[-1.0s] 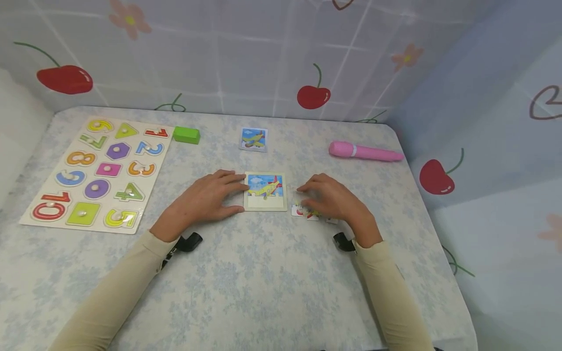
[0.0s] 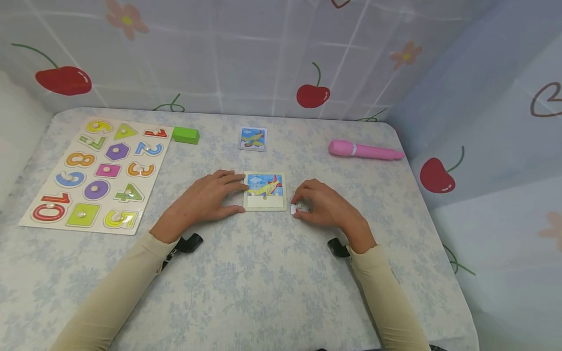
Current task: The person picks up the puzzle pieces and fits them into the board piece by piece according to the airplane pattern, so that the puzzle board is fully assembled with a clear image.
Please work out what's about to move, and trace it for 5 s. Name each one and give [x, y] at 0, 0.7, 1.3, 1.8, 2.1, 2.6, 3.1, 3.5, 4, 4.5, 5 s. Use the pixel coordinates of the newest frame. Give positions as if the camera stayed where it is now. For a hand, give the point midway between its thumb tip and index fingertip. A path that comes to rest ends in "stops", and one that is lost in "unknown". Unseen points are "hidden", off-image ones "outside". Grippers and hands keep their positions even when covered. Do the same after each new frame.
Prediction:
white and red puzzle piece: [297, 209] [282, 201] [270, 199] [261, 200] [257, 201] stops
right hand: [297, 211] [283, 203] [271, 201] [262, 202] [258, 203] [255, 204] [256, 204] [269, 199] [291, 196] [306, 200] [312, 210]

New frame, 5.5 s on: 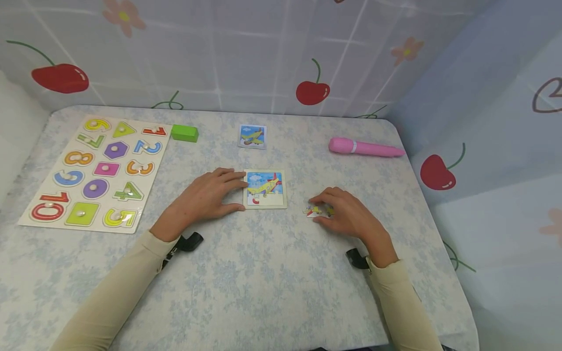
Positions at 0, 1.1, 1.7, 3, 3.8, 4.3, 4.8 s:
yellow and red puzzle piece: [315, 212] [297, 203] [276, 196] [264, 198] stops
right hand: [316, 212] [300, 205] [279, 198] [268, 201] [269, 202] [289, 194] [313, 197]

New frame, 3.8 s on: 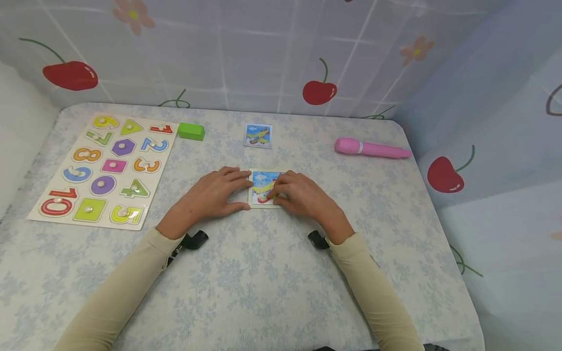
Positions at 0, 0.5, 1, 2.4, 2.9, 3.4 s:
yellow-green and white puzzle piece: [336, 214] [336, 214] [336, 214] [337, 213] [325, 205] [305, 195]
right hand: [274, 202] [294, 194] [318, 198] [338, 216] [326, 209] [308, 198]

